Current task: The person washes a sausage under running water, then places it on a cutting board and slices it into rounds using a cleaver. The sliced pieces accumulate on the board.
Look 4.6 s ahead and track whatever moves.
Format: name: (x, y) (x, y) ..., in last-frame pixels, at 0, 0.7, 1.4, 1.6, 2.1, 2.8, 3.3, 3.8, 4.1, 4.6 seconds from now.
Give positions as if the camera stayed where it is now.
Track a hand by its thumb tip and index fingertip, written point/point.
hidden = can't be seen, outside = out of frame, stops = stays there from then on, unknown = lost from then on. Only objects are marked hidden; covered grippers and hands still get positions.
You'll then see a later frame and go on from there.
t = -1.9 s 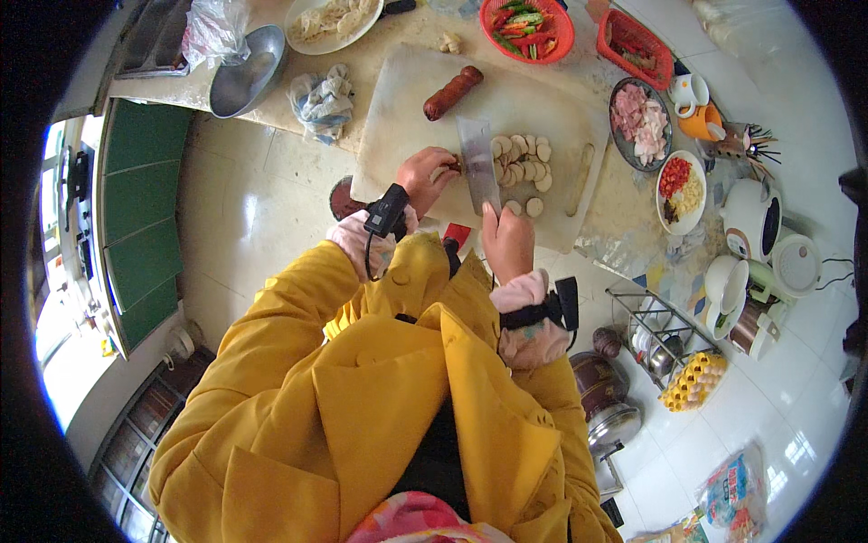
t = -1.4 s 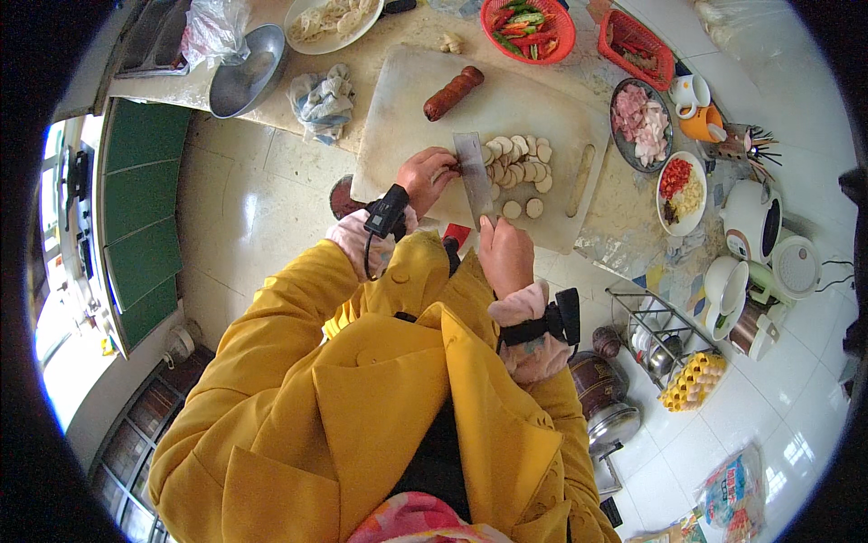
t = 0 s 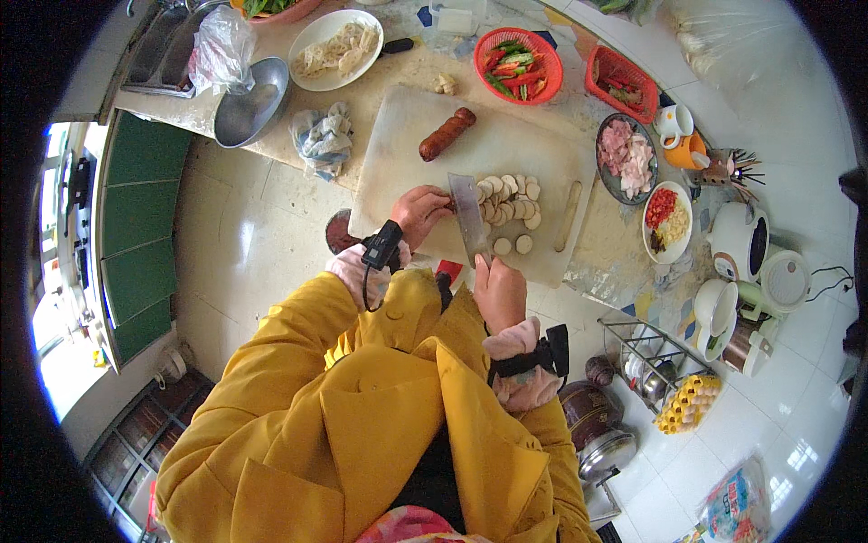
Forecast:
steel cleaver: (468, 213) (460, 209) (468, 186) (466, 205) (464, 212) (479, 200) (467, 213) (466, 207) (463, 201) (460, 179)
right hand: (478, 256)/(486, 275) (470, 249)/(479, 267) (466, 225)/(474, 245) (474, 246)/(483, 263) (475, 253)/(485, 268) (491, 242)/(500, 261) (478, 254)/(487, 272) (475, 247)/(486, 266) (470, 240)/(481, 259) (464, 219)/(473, 239)

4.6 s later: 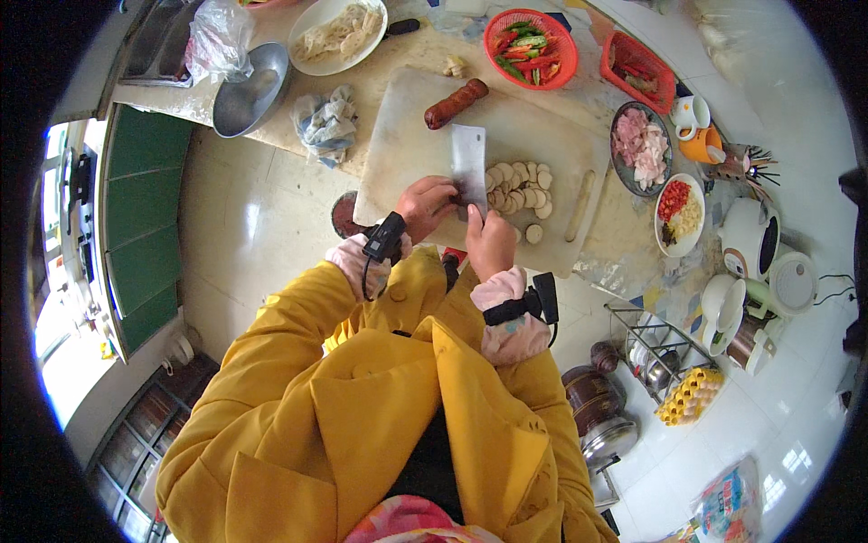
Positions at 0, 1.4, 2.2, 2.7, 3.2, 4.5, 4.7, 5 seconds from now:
steel cleaver: (469, 166) (470, 194) (461, 197) (449, 161) (464, 196) (457, 192) (455, 189) (448, 177)
reddish-brown sausage piece: (456, 103) (429, 189) (431, 189) (435, 189) (429, 193) stops
left hand: (451, 206)/(453, 192) (427, 197)/(432, 166) (428, 199)/(441, 183) stops
right hand: (473, 207)/(481, 227) (475, 234)/(484, 252) (475, 239)/(484, 254) (455, 203)/(465, 220) (478, 239)/(488, 255) (469, 235)/(480, 253) (467, 234)/(478, 251) (456, 218)/(466, 234)

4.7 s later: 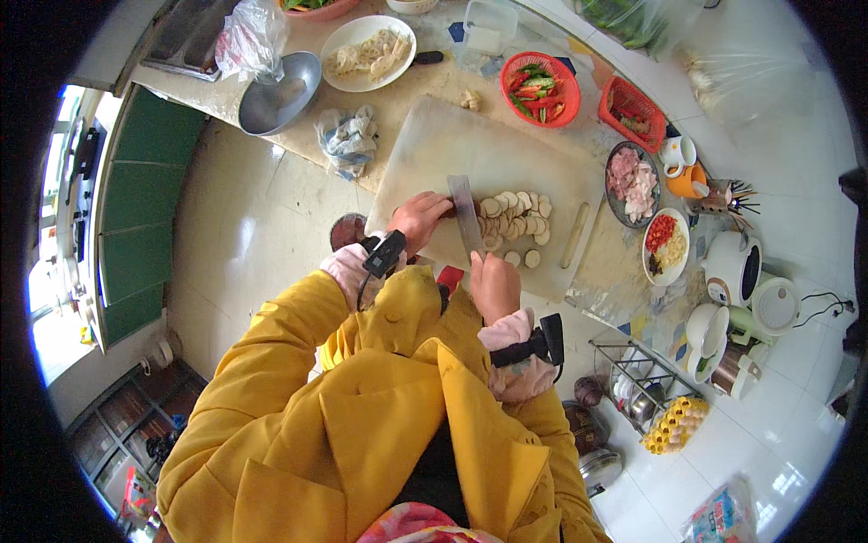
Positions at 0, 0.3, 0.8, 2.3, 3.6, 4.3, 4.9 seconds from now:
steel cleaver: (464, 212) (458, 200) (471, 200) (465, 208) (466, 201) (455, 195) (464, 194)
right hand: (473, 253)/(481, 271) (463, 239)/(470, 255) (474, 238)/(483, 255) (474, 249)/(482, 264) (471, 239)/(483, 255) (462, 235)/(471, 251) (472, 232)/(482, 250)

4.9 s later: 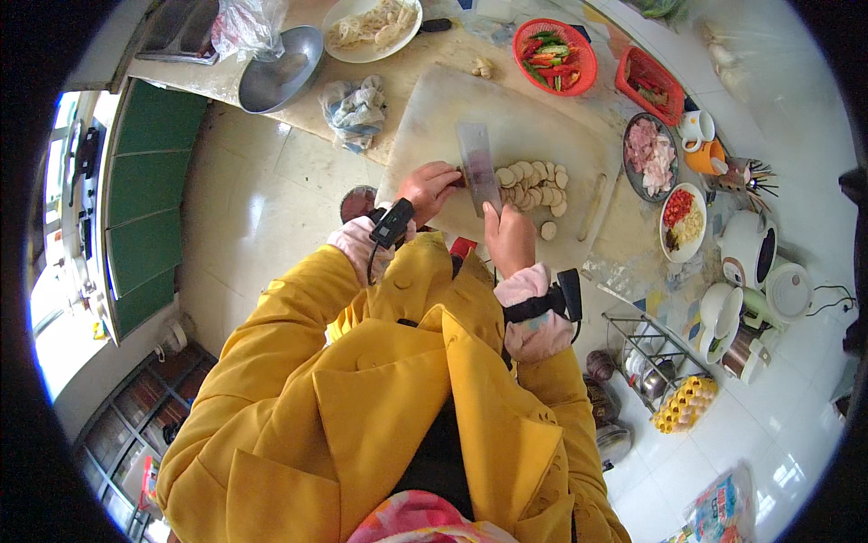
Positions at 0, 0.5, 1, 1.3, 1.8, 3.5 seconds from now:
steel cleaver: (477, 164) (476, 180) (466, 163) (472, 139) (475, 179) (467, 169)
right hand: (486, 204)/(497, 222) (486, 221)/(496, 237) (470, 201)/(481, 218) (472, 179)/(483, 195) (483, 220)/(494, 236) (474, 208)/(486, 224)

